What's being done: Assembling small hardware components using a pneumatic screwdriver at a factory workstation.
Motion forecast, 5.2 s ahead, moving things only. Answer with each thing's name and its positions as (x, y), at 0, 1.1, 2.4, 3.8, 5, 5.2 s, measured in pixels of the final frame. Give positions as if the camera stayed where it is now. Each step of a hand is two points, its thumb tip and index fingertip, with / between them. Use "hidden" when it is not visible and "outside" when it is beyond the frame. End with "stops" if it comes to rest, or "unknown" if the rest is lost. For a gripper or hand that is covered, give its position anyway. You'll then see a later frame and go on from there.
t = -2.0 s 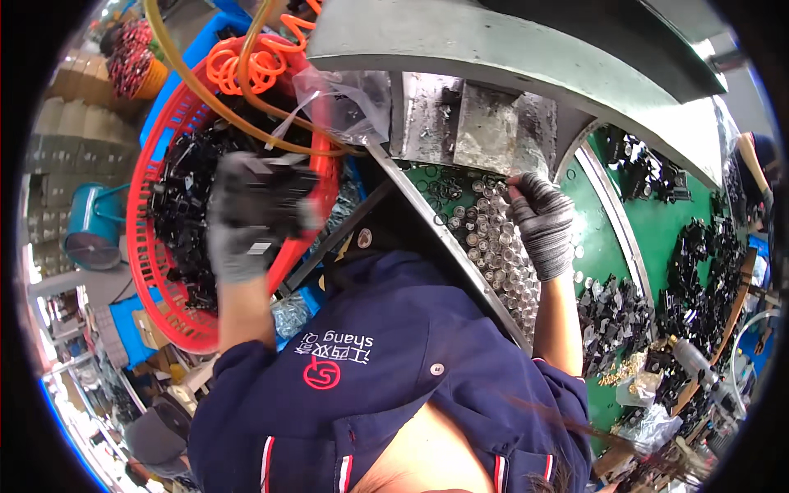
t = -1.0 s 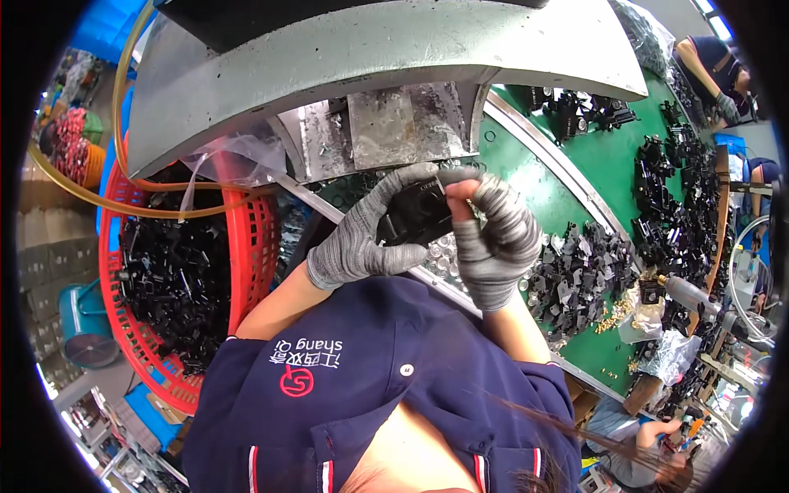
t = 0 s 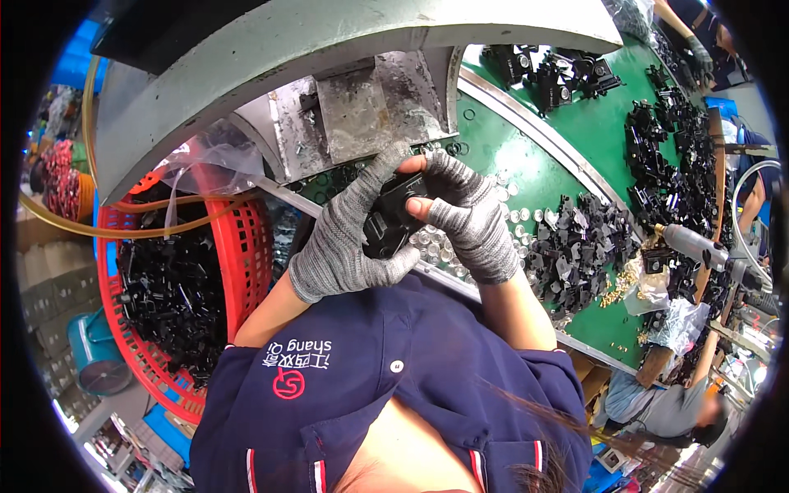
black plastic housing: (394, 214) (390, 229) (353, 191) (351, 155) hidden hidden
left hand: (408, 252)/(405, 154) (399, 270)/(396, 179) (358, 221)/(340, 168) (367, 178)/(335, 113) (351, 107)/(325, 76) (350, 103)/(325, 72)
right hand: (409, 207)/(404, 165) (411, 213)/(405, 186) (464, 183)/(466, 172) (362, 131)/(361, 117) (383, 91)/(386, 82) (384, 95)/(386, 85)

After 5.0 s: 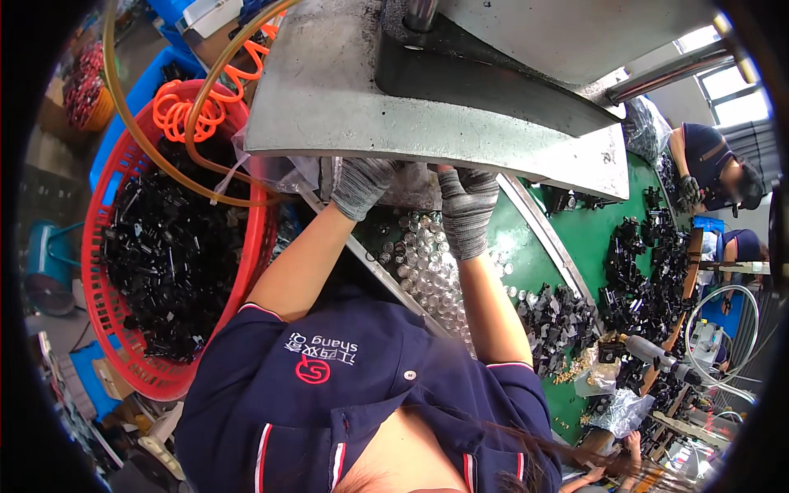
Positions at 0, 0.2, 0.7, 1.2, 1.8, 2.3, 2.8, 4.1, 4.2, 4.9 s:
black plastic housing: hidden hidden (429, 202) (482, 206) (534, 212) stops
black plastic housing: hidden hidden hidden hidden hidden (203, 292) (451, 247) (423, 249) (425, 251) (387, 222)
left hand: (407, 161)/(397, 125) (411, 159)/(401, 123) (435, 229)/(435, 179) (254, 267)/(263, 252) (179, 139)/(170, 134) (181, 299)/(186, 254) (442, 271)/(453, 208) (428, 279)/(437, 220) (428, 279)/(439, 222) (393, 244)/(391, 201)
right hand: (444, 162)/(448, 154) (442, 164)/(446, 156) (463, 205)/(464, 184) (573, 222)/(566, 208) (431, 240)/(429, 237) (389, 226)/(391, 213) (469, 231)/(465, 229) (444, 261)/(461, 238) (445, 254)/(467, 227) (456, 257)/(460, 242)

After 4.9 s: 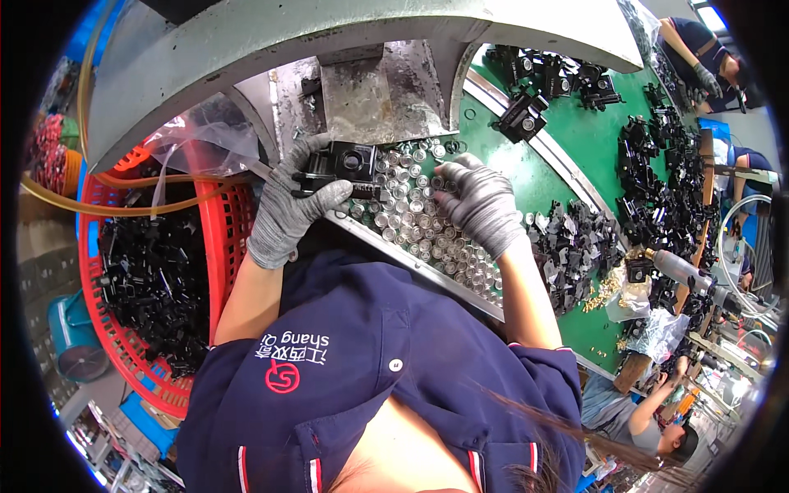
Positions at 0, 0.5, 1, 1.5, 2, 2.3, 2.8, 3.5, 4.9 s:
black plastic housing: (341, 170) (369, 181) (351, 166) hidden hidden hidden (358, 86) hidden hidden
small round metal cap: hidden (413, 176) (376, 154) hidden hidden hidden hidden hidden hidden
left hand: (353, 193)/(342, 145) (380, 208)/(358, 152) (369, 193)/(344, 128) (357, 104)/(339, 69) (349, 97)/(329, 65) (346, 97)/(329, 67) (349, 95)/(331, 61) (216, 275)/(217, 258) (136, 309)/(116, 217)
right hand: (443, 189)/(443, 170) (414, 190)/(418, 169) (381, 172)/(382, 145) (382, 116)/(396, 93) (380, 95)/(387, 91) (379, 99)/(389, 92) (382, 96)/(389, 82) (570, 88)/(555, 80) (385, 190)/(381, 180)

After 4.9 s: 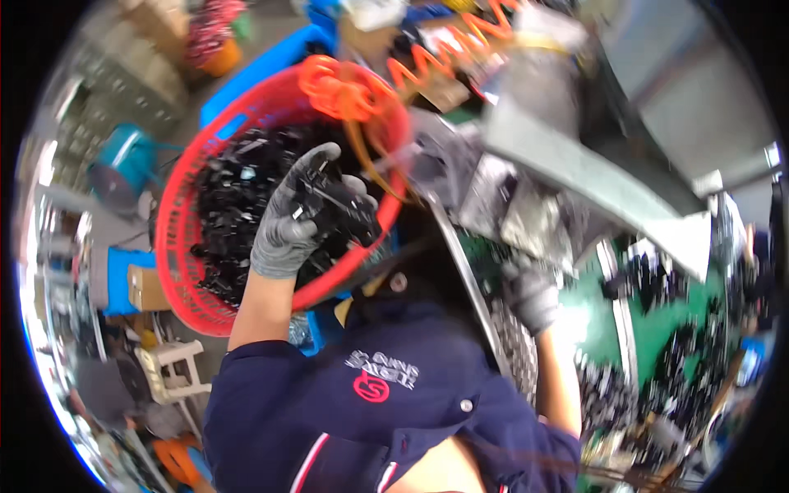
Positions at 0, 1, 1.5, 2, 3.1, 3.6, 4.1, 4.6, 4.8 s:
black plastic housing: (338, 207) (468, 262) (507, 273) (510, 282) (471, 244) (489, 255) (525, 264) (531, 216) hidden
left hand: (310, 224)/(337, 146) (459, 271)/(461, 233) (497, 299)/(516, 241) (508, 312)/(528, 254) (472, 272)/(471, 229) (486, 278)/(488, 232) (518, 287)/(530, 233) (535, 231)/(535, 192) (522, 213)/(526, 180)
right hand: (505, 280)/(506, 272) (505, 264)/(511, 255) (546, 268)/(544, 268) (530, 289)/(537, 280) (530, 284)/(537, 266) (533, 284)/(537, 270) (546, 258)/(549, 248) (554, 231)/(561, 222) (557, 221)/(561, 217)

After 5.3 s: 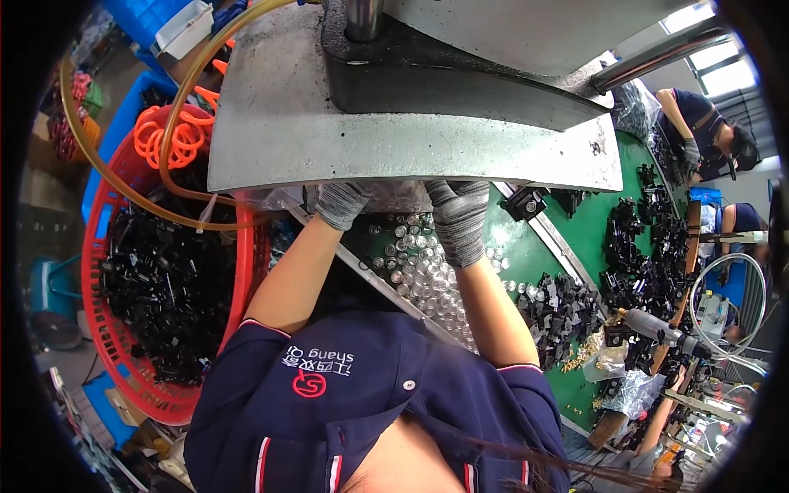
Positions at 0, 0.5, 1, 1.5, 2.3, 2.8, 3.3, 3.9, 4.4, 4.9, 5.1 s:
black plastic housing: hidden hidden hidden hidden hidden hidden (178, 278) (385, 250) (392, 254) (345, 224) (352, 231)
left hand: (393, 166)/(381, 126) (371, 163)/(364, 131) (423, 233)/(420, 173) (175, 235)/(172, 219) (252, 231)/(257, 232) (268, 248)/(266, 245) (158, 284)/(164, 239) (390, 271)/(387, 210) (390, 275)/(392, 215) (355, 248)/(342, 211) (360, 250)/(344, 210)
right hand: (422, 176)/(430, 162) (424, 169)/(429, 155) (449, 189)/(444, 176) (521, 180)/(514, 180) (390, 233)/(392, 227) (400, 239)/(396, 223) (398, 233)/(397, 228) (415, 251)/(418, 243) (402, 253)/(405, 225) (431, 253)/(433, 234) (414, 247)/(414, 230)

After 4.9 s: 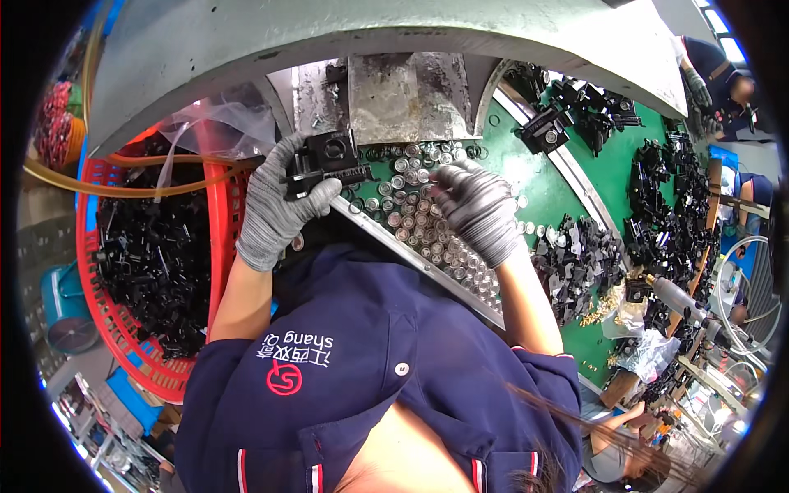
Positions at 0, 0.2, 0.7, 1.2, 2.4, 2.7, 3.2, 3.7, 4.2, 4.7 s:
black plastic housing: (327, 164) (335, 170) (355, 171) (375, 148) hidden hidden (505, 113) hidden hidden hidden
left hand: (338, 190)/(324, 150) (346, 192)/(326, 148) (365, 196)/(339, 140) (394, 168)/(366, 100) (370, 89)/(358, 56) (371, 99)/(361, 62) (354, 216)/(369, 161) (191, 214)/(206, 206) (228, 203)/(234, 200) (110, 270)/(109, 235)
right hand: (433, 190)/(435, 168) (413, 184)/(413, 164) (412, 168)/(410, 155) (399, 125)/(397, 103) (427, 88)/(422, 78) (422, 90)/(416, 80) (540, 110)/(521, 99) (450, 140)/(438, 130) (396, 197)/(390, 172) (381, 184)/(380, 168)

